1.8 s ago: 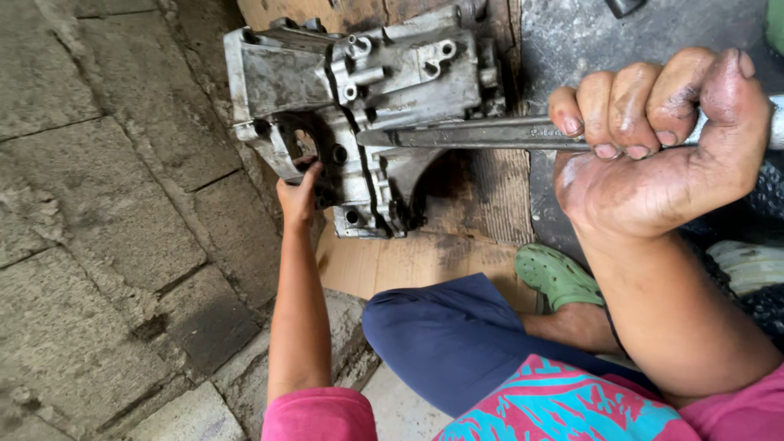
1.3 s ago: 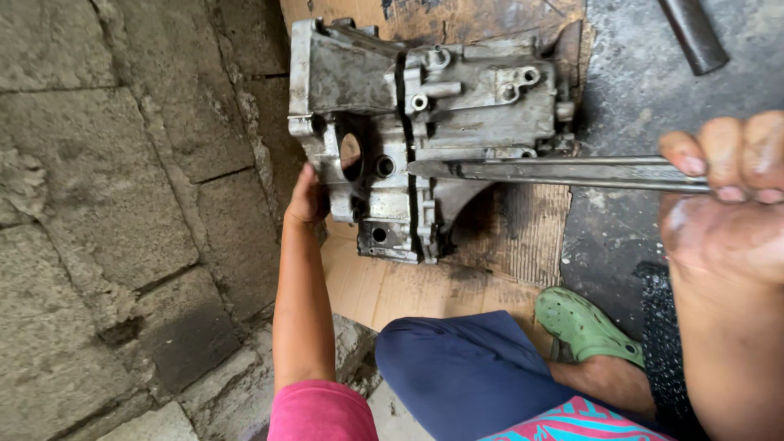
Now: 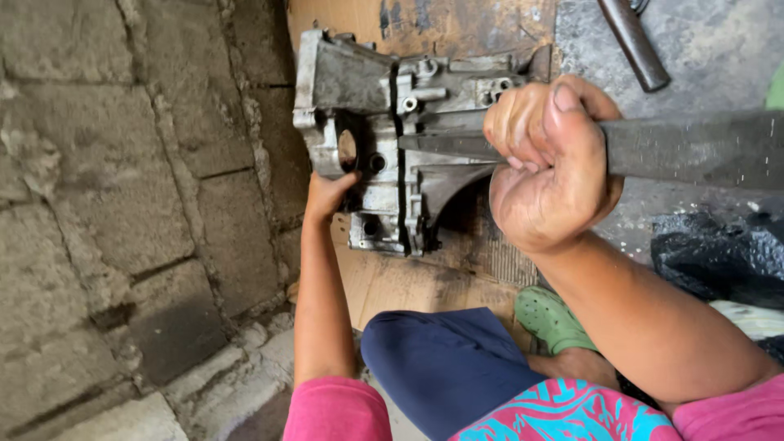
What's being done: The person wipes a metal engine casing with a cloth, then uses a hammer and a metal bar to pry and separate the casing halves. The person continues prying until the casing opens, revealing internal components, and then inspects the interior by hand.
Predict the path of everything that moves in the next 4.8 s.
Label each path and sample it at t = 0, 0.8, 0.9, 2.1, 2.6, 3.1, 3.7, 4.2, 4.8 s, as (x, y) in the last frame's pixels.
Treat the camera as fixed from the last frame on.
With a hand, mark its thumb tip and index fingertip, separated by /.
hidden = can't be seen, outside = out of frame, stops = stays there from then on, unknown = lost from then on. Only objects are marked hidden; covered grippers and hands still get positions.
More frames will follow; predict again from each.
grey metal engine casing: (398, 132) (409, 130) (409, 130) (417, 131) (413, 136) (412, 126) (418, 126) stops
long flat metal pry bar: (539, 145) (541, 139) (529, 141) (417, 183) (517, 163) (581, 98) (265, 192) (291, 62) outside
left hand: (358, 172)/(353, 159) (366, 167)/(360, 154) (368, 167)/(360, 152) (376, 166)/(365, 152) (379, 164)/(369, 154) (379, 162)/(368, 148) (394, 152)/(368, 142) stops
right hand: (569, 114)/(555, 169) (669, 85)/(624, 150) (649, 87)/(607, 155) (459, 151)/(471, 165) (613, 163)/(611, 182) outside/(712, 68) (157, 180)/(304, 139) outside outside

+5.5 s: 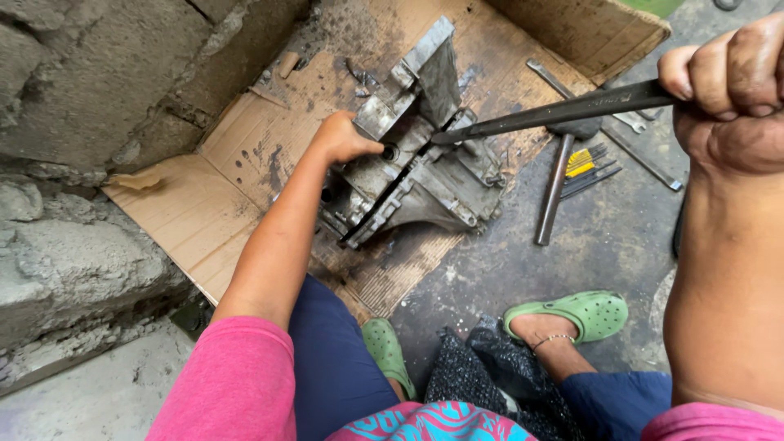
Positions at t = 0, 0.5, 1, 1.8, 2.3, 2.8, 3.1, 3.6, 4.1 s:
long flat metal pry bar: (625, 98) (598, 115) (602, 127) (575, 153) (596, 136) (612, 106) (621, 90) (633, 161) (625, 85)
left hand: (380, 150)/(352, 116) (378, 151)/(349, 117) (382, 153)/(357, 118) (379, 152)/(353, 120) (384, 154)/(361, 127) (384, 158)/(360, 133) (379, 152)/(354, 128) (370, 153)/(343, 127) (374, 140)/(348, 110)
right hand: (704, 117)/(770, 110) (763, 75)/(738, 119) (706, 163)/(724, 181) (712, 206)/(701, 214) (708, 171)/(725, 188) unknown

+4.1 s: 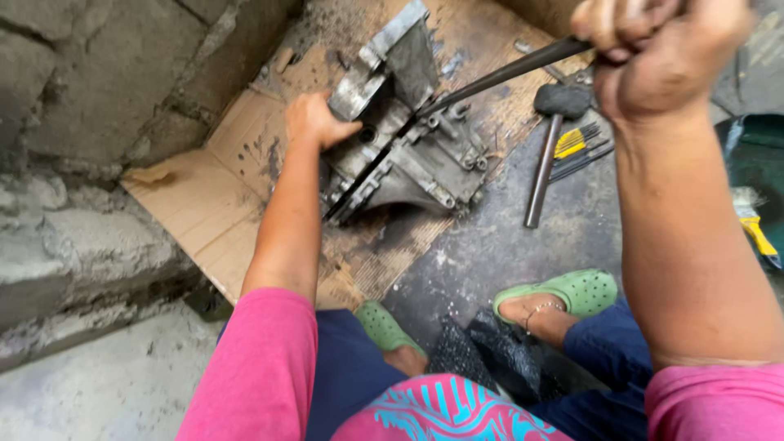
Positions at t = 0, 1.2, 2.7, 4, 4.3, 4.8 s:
grey metal engine casing: (402, 132) (395, 142) (400, 137) hidden (389, 144) (391, 150)
long flat metal pry bar: (557, 51) (581, 71) (542, 129) (487, 174) (469, 163) (489, 169)
left hand: (358, 127)/(333, 100) (363, 137)/(339, 113) (367, 141)/(341, 119) unknown
right hand: outside/(665, 44) (710, 8)/(708, 71) (645, 148)/(641, 152) (552, 184)/(580, 198) (529, 190)/(561, 201) (578, 191)/(604, 201)

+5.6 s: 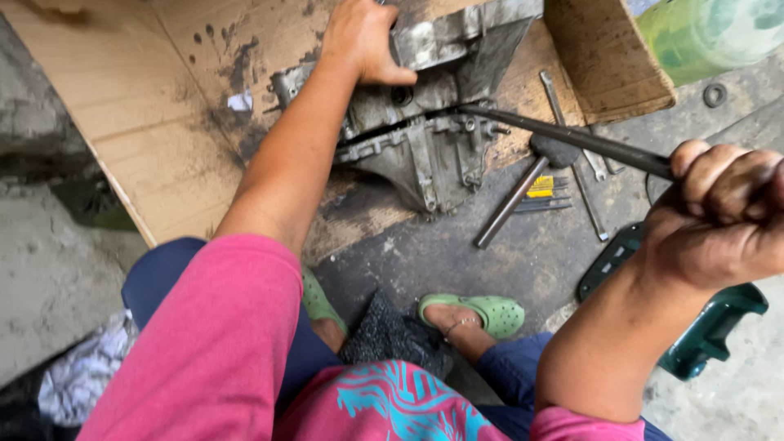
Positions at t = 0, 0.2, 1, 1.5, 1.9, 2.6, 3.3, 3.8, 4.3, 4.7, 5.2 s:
long flat metal pry bar: (631, 156) (599, 217) (603, 185) (639, 179) (616, 172) (550, 247) (557, 225) (499, 243) (619, 274) (717, 241) (558, 223)
left hand: (409, 74)/(384, 30) (398, 84)/(378, 34) (381, 97)/(358, 51) (406, 88)/(379, 50) (429, 83)/(399, 44) unknown
right hand: outside/(745, 223) (677, 269)/(678, 285) outside/(761, 273) outside outside/(745, 244) (619, 316)/(631, 327) (678, 287)/(679, 301) (545, 319)/(553, 334) (759, 353)/(728, 361) (733, 204)/(752, 232) (554, 225)/(558, 222)

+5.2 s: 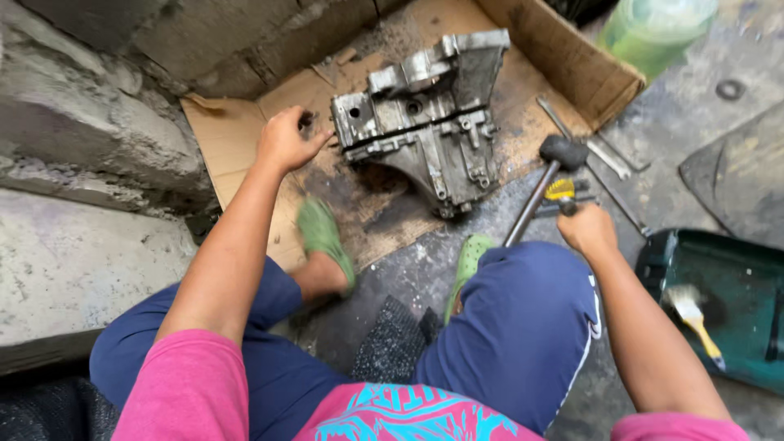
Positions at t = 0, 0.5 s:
long flat metal pry bar: (568, 211) (636, 168)
left hand: (330, 135)/(307, 119) (372, 170)/(361, 168)
right hand: (562, 211)/(570, 212) (633, 90)/(637, 110)

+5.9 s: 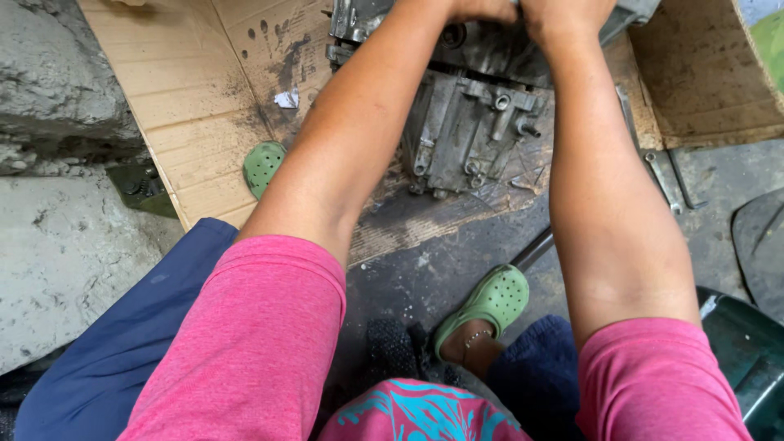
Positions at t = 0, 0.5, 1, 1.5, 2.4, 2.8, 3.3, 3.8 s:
grey metal engine casing: (472, 76) (467, 72) (480, 101) (486, 146) (446, 200) (444, 196) (452, 213) (455, 198)
left hand: (528, 59)/(514, 39) (517, 62)/(506, 37) (545, 65)/(538, 26) (498, 139)/(491, 125) (469, 268)/(455, 263) (481, 301)/(477, 285) (319, 178)/(295, 160) (316, 188)/(293, 162)

